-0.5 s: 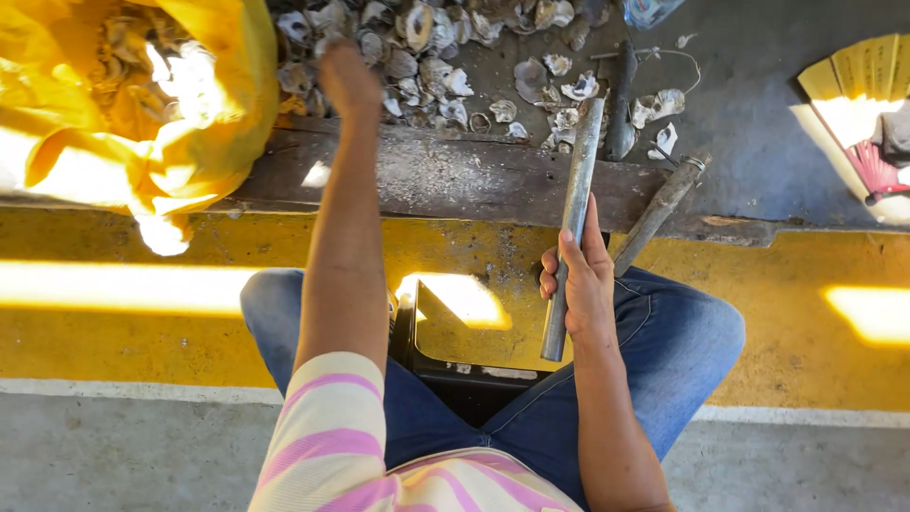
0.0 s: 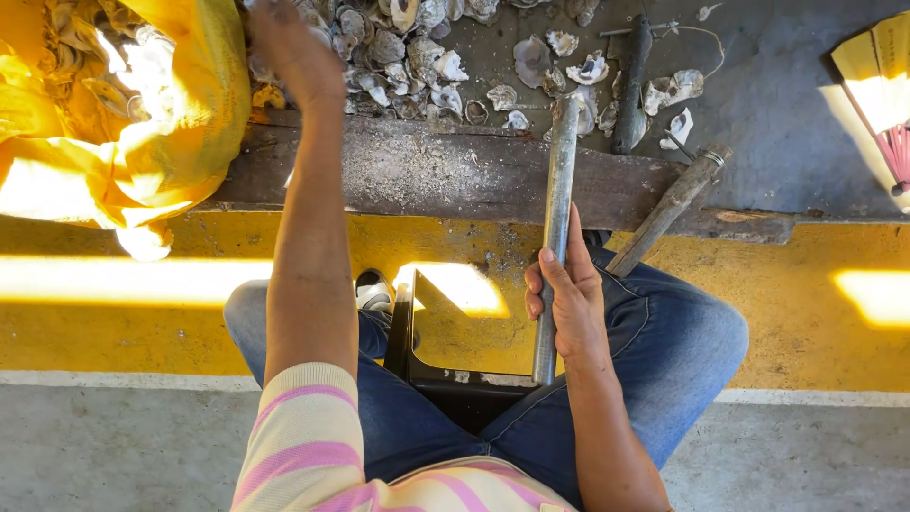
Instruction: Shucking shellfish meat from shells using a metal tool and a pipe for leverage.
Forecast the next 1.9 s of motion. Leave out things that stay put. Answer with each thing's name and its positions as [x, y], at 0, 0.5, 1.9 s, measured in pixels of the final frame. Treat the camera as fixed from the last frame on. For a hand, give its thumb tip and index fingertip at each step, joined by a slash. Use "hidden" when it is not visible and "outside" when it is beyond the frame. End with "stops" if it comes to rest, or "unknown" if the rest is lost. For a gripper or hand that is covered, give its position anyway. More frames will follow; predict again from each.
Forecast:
gray metal pipe: [555, 239] [563, 221] [445, 274]
right hand: [544, 253]/[569, 206] [545, 240]/[577, 194] [457, 304]/[459, 262]

